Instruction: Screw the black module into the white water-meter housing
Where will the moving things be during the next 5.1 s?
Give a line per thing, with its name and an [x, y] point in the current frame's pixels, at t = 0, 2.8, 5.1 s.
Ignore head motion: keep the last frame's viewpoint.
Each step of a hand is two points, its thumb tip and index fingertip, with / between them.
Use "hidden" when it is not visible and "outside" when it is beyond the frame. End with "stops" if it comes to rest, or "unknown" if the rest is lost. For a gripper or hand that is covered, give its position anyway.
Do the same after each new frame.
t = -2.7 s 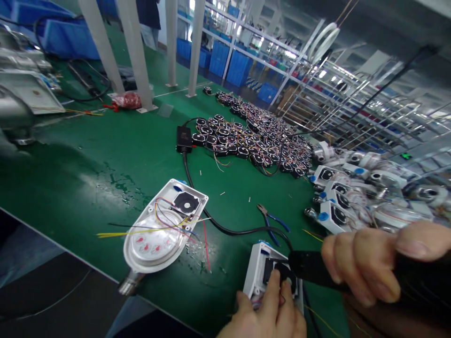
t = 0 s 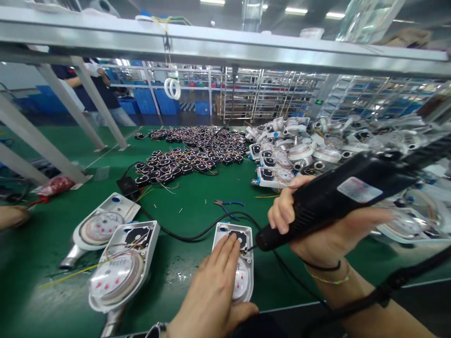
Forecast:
black corded electric screwdriver: [331, 199] [343, 173] hidden
left hand: [246, 312]/[239, 243] [213, 273]/[242, 257] [249, 239]/[242, 235]
right hand: [418, 213]/[294, 187] [379, 174]/[300, 166] unknown

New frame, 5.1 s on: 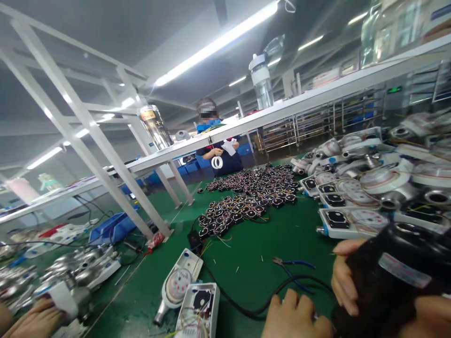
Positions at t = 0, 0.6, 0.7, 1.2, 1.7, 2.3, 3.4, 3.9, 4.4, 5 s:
black corded electric screwdriver: hidden [419, 274] [418, 271] [438, 278] [427, 278] [439, 277] [434, 282] [380, 275] [353, 276] [310, 223]
left hand: outside/[321, 329] outside outside/[334, 337] outside outside/[340, 336] outside outside outside outside outside

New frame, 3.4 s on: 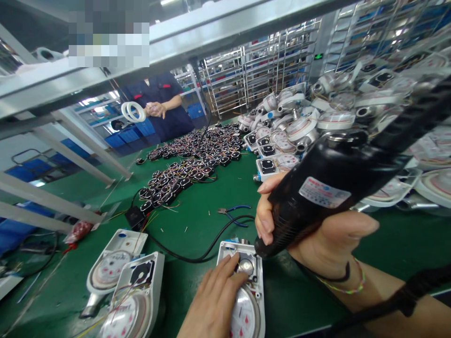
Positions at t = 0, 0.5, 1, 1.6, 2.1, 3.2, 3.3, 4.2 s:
white water-meter housing with black module: [241, 296] [241, 295] [245, 293] [232, 305] [197, 321] outside outside [401, 269]
black corded electric screwdriver: [317, 195] [288, 200] [267, 208] [240, 173] [212, 218] stops
left hand: [243, 314]/[248, 275] [260, 333]/[249, 282] [255, 327]/[245, 284] outside/[215, 326] outside unknown

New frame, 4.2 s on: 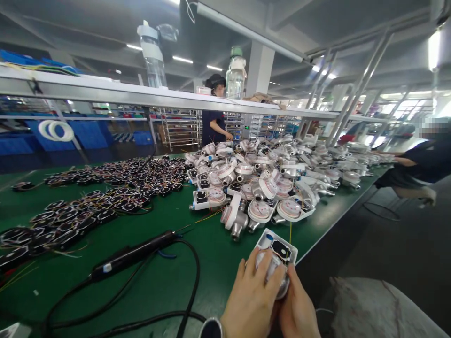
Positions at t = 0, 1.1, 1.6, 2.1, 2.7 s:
white water-meter housing with black module: [273, 265] [267, 232] stops
left hand: [274, 297]/[284, 268] [249, 308]/[259, 283] unknown
right hand: [286, 263]/[270, 260] [298, 252]/[306, 239] [243, 286]/[249, 259] unknown

